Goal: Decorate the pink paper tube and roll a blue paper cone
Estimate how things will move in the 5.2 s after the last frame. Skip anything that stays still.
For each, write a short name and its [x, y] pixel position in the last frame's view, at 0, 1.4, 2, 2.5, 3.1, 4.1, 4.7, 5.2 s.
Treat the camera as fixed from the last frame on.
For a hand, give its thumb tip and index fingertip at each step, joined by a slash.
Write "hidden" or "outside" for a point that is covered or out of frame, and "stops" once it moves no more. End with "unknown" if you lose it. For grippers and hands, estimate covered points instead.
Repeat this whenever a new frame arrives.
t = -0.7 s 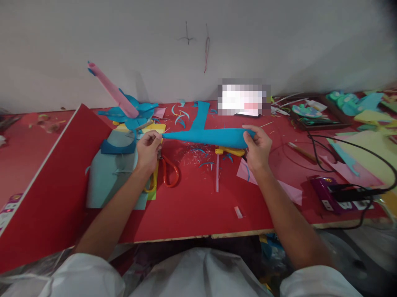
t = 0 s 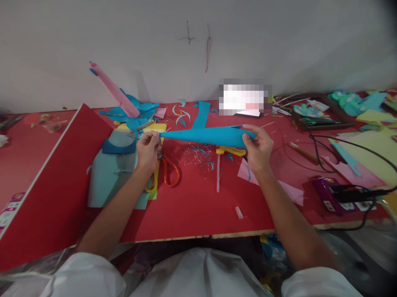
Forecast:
blue paper cone: [210, 136] [197, 138] [195, 140] [193, 120] [186, 111] stops
yellow glue gun: [226, 151] [226, 151] [226, 151] [226, 151] [226, 147] [258, 140] [272, 145] [272, 145]
left hand: [161, 132]/[156, 137] [167, 137]/[156, 127] [167, 136]/[158, 128] [160, 112]/[154, 114] [163, 129]/[164, 128] [176, 148]/[173, 155] [164, 148]/[161, 142] [153, 145]/[147, 139]
right hand: [243, 134]/[244, 128] [225, 146]/[223, 140] [224, 147]/[221, 142] [251, 134]/[247, 125] [236, 137]/[232, 137] [264, 147]/[261, 142] [215, 154]/[204, 152] [182, 181]/[181, 184]

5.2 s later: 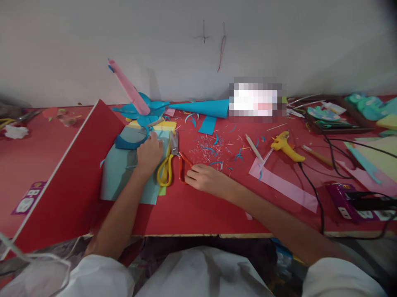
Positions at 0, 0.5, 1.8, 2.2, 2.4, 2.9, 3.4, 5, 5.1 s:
scissors with yellow and red handles: [175, 159] [189, 155] hidden [184, 174] stops
light blue paper sheet: [126, 171] [128, 170] [211, 146] [221, 141] [230, 136] [247, 114] [224, 150] [210, 148] [212, 150]
left hand: [162, 141]/[157, 136] [169, 141]/[163, 139] [195, 154]/[201, 143] [165, 137]/[173, 126] [182, 144]/[188, 129] [180, 140]/[184, 129] [194, 153]/[194, 132] [180, 139]/[177, 142] [181, 141]/[179, 138]
right hand: [191, 178]/[190, 181] [204, 176]/[201, 173] [230, 140]/[229, 140] [244, 134]/[243, 135] [252, 130]/[249, 134] [268, 125]/[260, 119] [244, 134]/[244, 137] [253, 133]/[231, 133] [242, 135]/[229, 132]

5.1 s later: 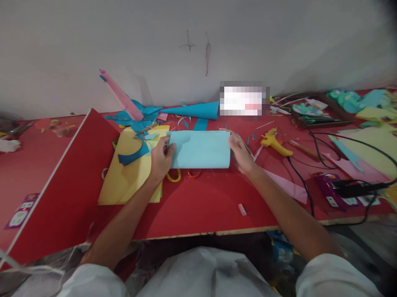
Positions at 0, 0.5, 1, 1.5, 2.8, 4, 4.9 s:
light blue paper sheet: [200, 150] [202, 155] [203, 158] [204, 158] [202, 158] stops
right hand: [230, 135]/[219, 133] [220, 142]/[221, 131] [222, 142]/[220, 137] [222, 142]/[220, 137] [223, 140]/[221, 139] [225, 138]/[222, 138] [222, 142]/[221, 144]

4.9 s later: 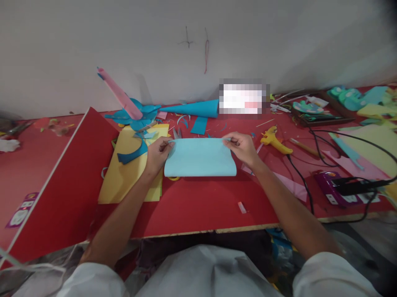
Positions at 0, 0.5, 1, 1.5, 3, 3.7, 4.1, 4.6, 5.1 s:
light blue paper sheet: [200, 158] [199, 176] [203, 160] [198, 151] [205, 154] [205, 155] [205, 153] [204, 158] [207, 168]
left hand: [175, 143]/[173, 143] [181, 151]/[181, 151] [164, 132]/[177, 134] [197, 153]/[187, 143] [185, 148]/[182, 147] [180, 143]/[180, 141] [168, 134]/[171, 139] [189, 151]/[181, 167] [193, 155]/[183, 166]
right hand: [221, 141]/[221, 142] [208, 165]/[217, 166] [212, 149]/[228, 154] [212, 145]/[226, 157] [215, 144]/[230, 151] [215, 144]/[230, 151] [215, 143]/[231, 151] [213, 149]/[220, 155] [210, 155]/[211, 159]

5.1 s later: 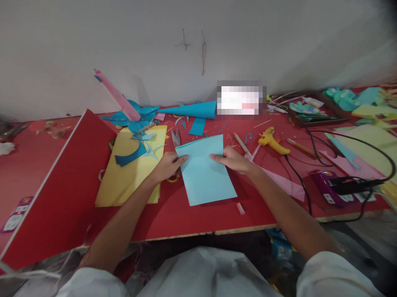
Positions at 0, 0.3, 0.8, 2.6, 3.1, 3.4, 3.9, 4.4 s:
light blue paper sheet: [205, 170] [206, 164] [205, 161] [215, 144] [212, 148] [208, 156] [209, 161] [208, 164]
left hand: [191, 156]/[181, 168] [192, 158]/[182, 170] [194, 164]/[181, 172] [194, 169]/[189, 172] [197, 169]/[189, 175] [194, 166]/[188, 171] [194, 159]/[188, 165] [192, 157]/[188, 160]
right hand: [208, 157]/[209, 160] [209, 151]/[212, 157] [212, 149]/[219, 156] [225, 136]/[224, 140] [225, 138]/[221, 143] [218, 143]/[214, 144] [214, 145]/[212, 148] [212, 147]/[213, 153]

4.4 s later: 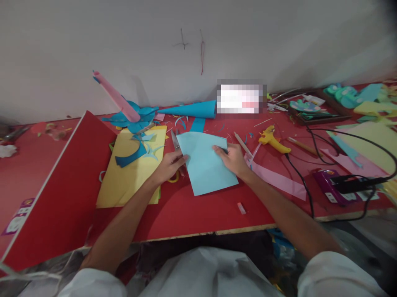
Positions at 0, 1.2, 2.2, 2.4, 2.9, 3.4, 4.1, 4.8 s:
light blue paper sheet: [208, 163] [207, 168] [190, 127] [191, 131] [184, 134] [183, 139] [202, 152] [207, 146]
left hand: [191, 157]/[188, 160] [188, 151]/[184, 156] [183, 149]/[180, 156] [193, 155]/[187, 165] [194, 156]/[192, 168] [196, 158]/[195, 171] [201, 175]/[189, 187] [185, 150]/[185, 160]
right hand: [212, 147]/[213, 153] [210, 149]/[215, 157] [214, 145]/[213, 151] [208, 149]/[217, 158] [198, 162]/[201, 167] [196, 162]/[203, 166] [241, 128]/[212, 139] [218, 139]/[223, 147]

